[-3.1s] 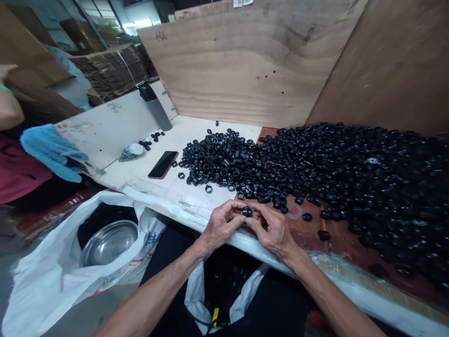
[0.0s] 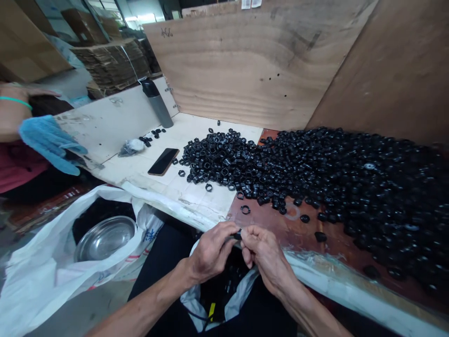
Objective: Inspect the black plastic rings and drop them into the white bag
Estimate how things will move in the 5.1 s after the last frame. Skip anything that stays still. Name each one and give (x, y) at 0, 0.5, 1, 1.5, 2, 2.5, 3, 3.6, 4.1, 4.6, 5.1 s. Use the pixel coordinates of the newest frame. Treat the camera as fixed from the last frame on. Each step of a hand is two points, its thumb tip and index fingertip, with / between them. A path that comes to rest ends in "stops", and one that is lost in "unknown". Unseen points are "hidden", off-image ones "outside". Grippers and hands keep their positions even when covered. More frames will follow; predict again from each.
left hand: (231, 241)/(240, 230) (247, 215)/(245, 206) (243, 216)/(250, 206) (246, 213)/(244, 206) (246, 213)/(245, 204) (246, 214)/(247, 207) (244, 213)/(244, 205) (246, 214)/(246, 207) (237, 218)/(234, 219) (241, 203)/(241, 206) (238, 202)/(237, 193)
right hand: (241, 228)/(242, 243) (281, 211)/(286, 208) (256, 213)/(250, 205) (253, 212)/(248, 207) (253, 212)/(249, 208) (251, 213)/(249, 209) (250, 213)/(253, 226) (251, 214)/(248, 213) (260, 210)/(264, 213) (258, 211)/(256, 212) (246, 204)/(245, 202)

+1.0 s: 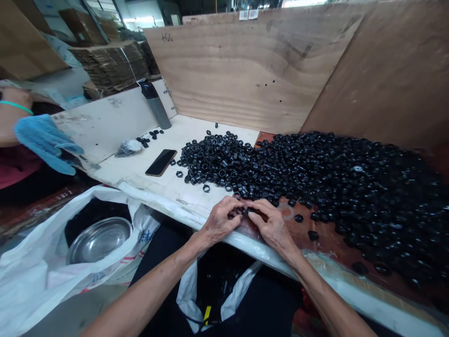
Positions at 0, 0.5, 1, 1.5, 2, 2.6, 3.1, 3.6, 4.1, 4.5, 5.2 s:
left hand: (240, 216)/(247, 205) (242, 213)/(241, 206) (242, 212)/(241, 204) (242, 214)/(243, 206) (240, 212)/(241, 205) (242, 213)/(242, 207) (233, 217)/(231, 219) (237, 203)/(238, 206) (234, 202)/(234, 193) stops
right hand: (252, 212)/(246, 205) (249, 212)/(244, 207) (249, 211)/(245, 208) (247, 213)/(245, 209) (246, 213)/(249, 225) (247, 213)/(244, 213) (256, 210)/(260, 212) (254, 211)/(252, 212) (243, 204)/(242, 202) (240, 201)/(238, 197) (239, 202)/(235, 196)

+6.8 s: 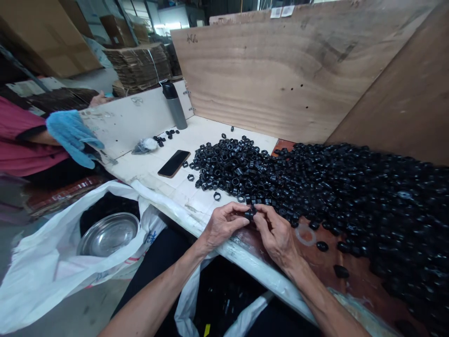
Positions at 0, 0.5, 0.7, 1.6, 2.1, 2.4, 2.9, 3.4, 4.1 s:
black plastic ring: (217, 197) (217, 197) (217, 197) (220, 198) (238, 214) (244, 219) stops
black plastic cap: hidden hidden hidden hidden (259, 211) (249, 218) (246, 217) stops
left hand: (248, 221)/(249, 211) (247, 218)/(246, 208) (248, 219)/(247, 208) (223, 202)/(223, 195) (235, 221)/(239, 211) (243, 225)/(244, 214) stops
right hand: (257, 216)/(252, 213) (252, 219)/(253, 221) (253, 217)/(252, 222) (268, 216)/(269, 216) (261, 214)/(259, 211) (252, 221)/(248, 214) (250, 220)/(247, 221) (251, 221)/(247, 228) (250, 222)/(250, 225)

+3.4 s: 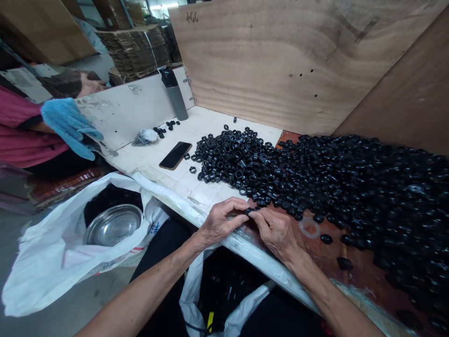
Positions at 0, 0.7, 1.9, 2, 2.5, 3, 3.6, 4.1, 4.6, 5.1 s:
black plastic ring: (248, 213) (247, 211) (248, 216) (247, 224) (229, 263) hidden hidden hidden hidden hidden
black plastic cap: (249, 211) (248, 209) (249, 216) (249, 224) (234, 261) hidden hidden hidden hidden hidden
left hand: (246, 218)/(250, 210) (246, 215)/(249, 208) (245, 222)/(250, 215) (243, 231)/(250, 224) (226, 263)/(235, 260) (232, 212)/(235, 205) (239, 212)/(240, 213) (237, 215)/(240, 207) (240, 218)/(243, 210) (240, 218)/(244, 211)
right hand: (255, 214)/(251, 220) (254, 214)/(254, 218) (255, 222)/(251, 216) (253, 227)/(251, 227) (239, 255)/(237, 269) (248, 227)/(249, 225) (250, 217)/(249, 211) (249, 217)/(247, 209) (246, 217)/(246, 212) (245, 218)/(244, 214)

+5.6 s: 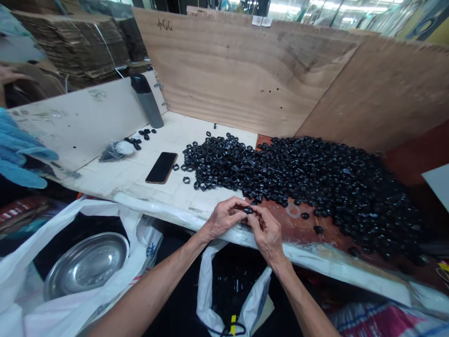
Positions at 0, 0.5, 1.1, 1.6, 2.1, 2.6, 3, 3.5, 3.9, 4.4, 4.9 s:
left hand: (248, 215)/(249, 208) (247, 214)/(247, 207) (248, 217)/(248, 210) (249, 218)/(248, 210) (248, 218)/(249, 215) (250, 220)/(249, 212) (251, 223)/(249, 215) (239, 237)/(236, 230) (227, 204)/(211, 179) (251, 217)/(239, 189) (244, 215)/(246, 210)
right hand: (251, 214)/(249, 209) (250, 216)/(248, 222) (251, 213)/(251, 216) (252, 215)/(251, 218) (255, 207)/(253, 218) (254, 219)/(251, 217) (255, 220)/(253, 221) (267, 221)/(269, 225) (282, 207)/(295, 198) (262, 207)/(266, 198) (251, 214)/(248, 206)

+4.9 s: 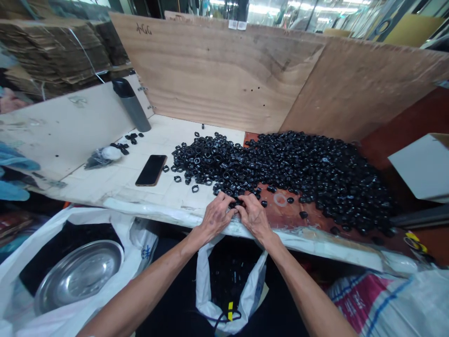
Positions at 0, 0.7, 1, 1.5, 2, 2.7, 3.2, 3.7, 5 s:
black plastic ring: (232, 204) (232, 206) (232, 205) (234, 205) (233, 208) (232, 205) (234, 209) (235, 220) hidden
black plastic cap: (240, 203) (239, 206) (239, 206) (236, 204) (234, 207) (232, 203) (234, 207) (237, 219) hidden
left hand: (234, 208)/(236, 203) (231, 210)/(234, 203) (233, 211)/(234, 203) (233, 210)/(236, 203) (232, 210)/(235, 204) (230, 208)/(233, 202) (232, 212)/(235, 207) (236, 224)/(239, 219) (235, 205)/(237, 203)
right hand: (241, 206)/(237, 199) (241, 208)/(238, 204) (238, 209)/(239, 202) (238, 207)/(238, 202) (238, 205)/(236, 214) (235, 212)/(236, 211) (240, 211)/(238, 209) (242, 223)/(237, 219) (257, 214)/(254, 217)

